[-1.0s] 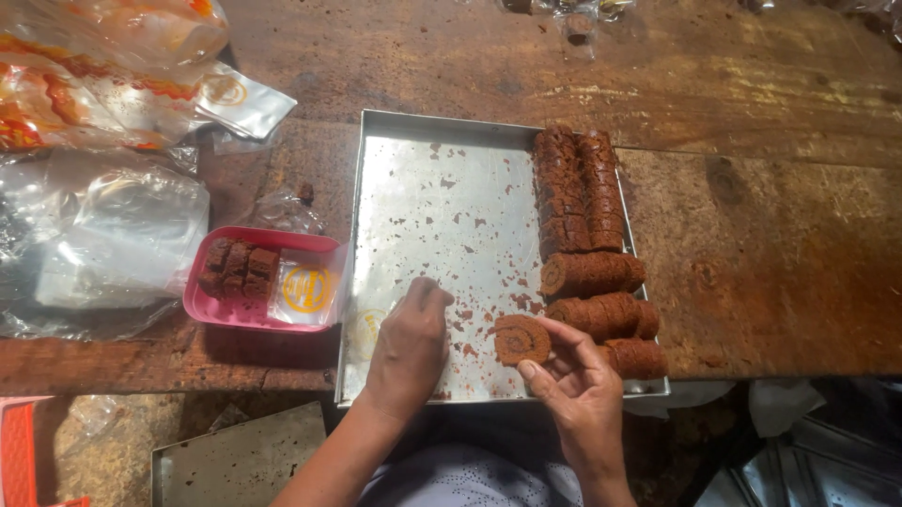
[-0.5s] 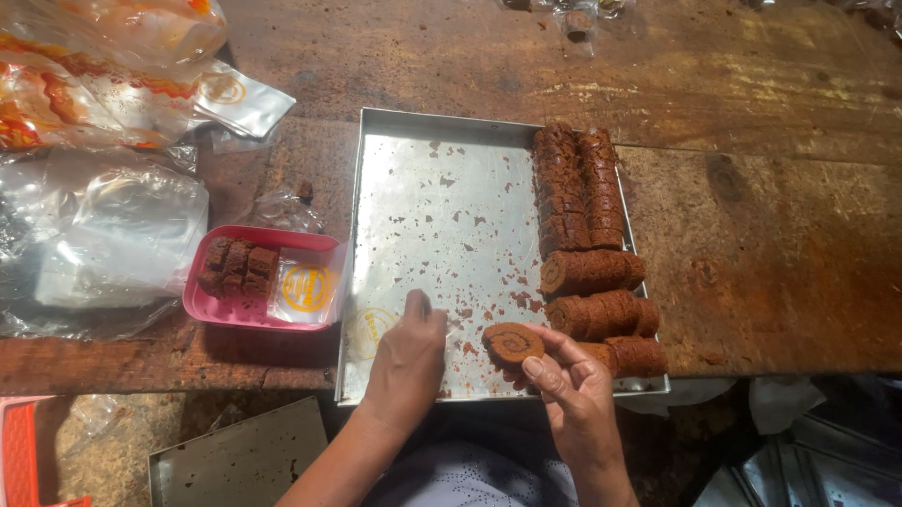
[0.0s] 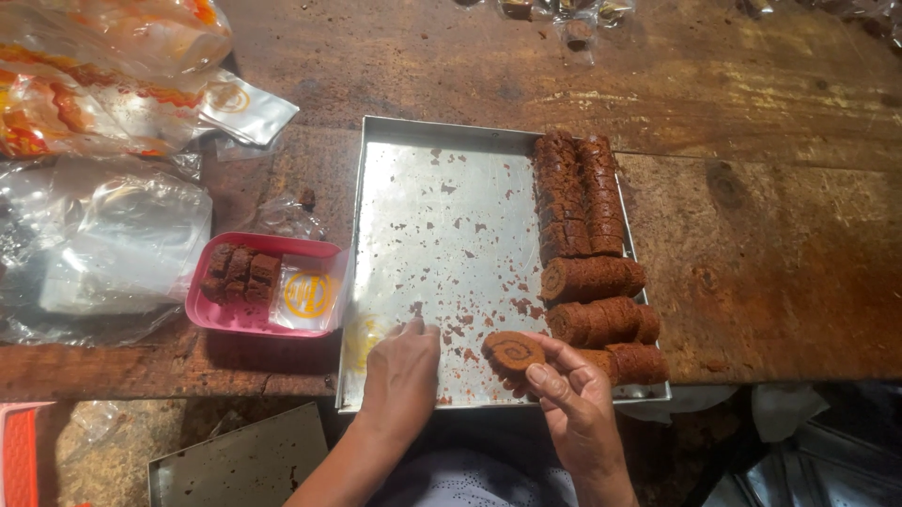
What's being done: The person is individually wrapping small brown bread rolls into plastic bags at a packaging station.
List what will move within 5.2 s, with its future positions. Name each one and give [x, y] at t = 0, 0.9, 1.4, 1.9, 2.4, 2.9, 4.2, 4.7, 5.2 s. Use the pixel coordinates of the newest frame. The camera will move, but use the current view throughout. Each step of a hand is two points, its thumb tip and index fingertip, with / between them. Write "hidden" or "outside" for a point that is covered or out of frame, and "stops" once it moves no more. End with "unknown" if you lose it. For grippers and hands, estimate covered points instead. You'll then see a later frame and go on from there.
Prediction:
brown spiral cake slice: [513, 352] [481, 379] hidden hidden hidden hidden hidden hidden hidden
clear wrapper with yellow logo: [375, 339] [477, 374] hidden hidden hidden hidden hidden hidden hidden
brown spiral cake slice: [558, 324] [558, 324] [552, 320] [547, 317] [541, 314] [514, 338] hidden [489, 3] [489, 3]
clear wrapper with yellow logo: hidden [375, 339] [453, 342] [496, 365] [453, 300] [496, 337] hidden [490, 9] [490, 9]
brown spiral cake slice: hidden hidden hidden hidden hidden [582, 325] [521, 341] [503, 354] [496, 331]
clear wrapper with yellow logo: [307, 294] [307, 294] [307, 294] [307, 294] [307, 294] [307, 294] [308, 284] [452, 318] [476, 328]
left hand: [401, 360]/[425, 362] [468, 353]/[485, 330] [454, 337]/[460, 343] [422, 344]/[436, 341] [435, 321]/[461, 292] [489, 365]/[508, 308] [332, 304]/[362, 268] [438, 319]/[447, 300] [471, 357]/[486, 298]
right hand: [535, 372]/[521, 336] [510, 401]/[502, 414] [466, 358]/[458, 270] [509, 332]/[498, 285] [542, 334]/[549, 308] [506, 356]/[503, 322] [520, 350]/[536, 314] [524, 378]/[487, 328] [488, 355]/[515, 322]

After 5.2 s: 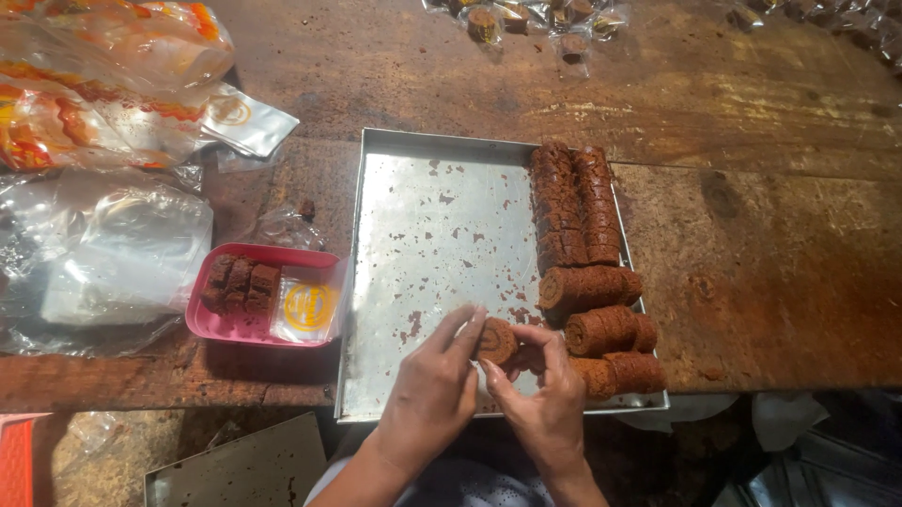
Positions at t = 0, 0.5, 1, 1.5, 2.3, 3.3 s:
brown spiral cake slice: [493, 341] [506, 354] hidden hidden hidden hidden
clear wrapper with yellow logo: [474, 338] [499, 330] hidden hidden hidden hidden
brown spiral cake slice: [550, 289] [550, 289] [556, 289] [513, 340] [483, 355] [499, 329]
clear wrapper with yellow logo: [307, 307] [307, 307] [318, 294] [420, 296] [449, 333] [446, 324]
left hand: [469, 366]/[483, 308] [497, 406]/[536, 360] [325, 311]/[325, 287] [413, 304]/[416, 314] [447, 344]/[459, 325] [464, 349]/[471, 338]
right hand: [486, 364]/[513, 331] [493, 352]/[497, 344] [546, 296]/[572, 287] [530, 344]/[522, 309] [502, 370]/[476, 339] [496, 354]/[524, 322]

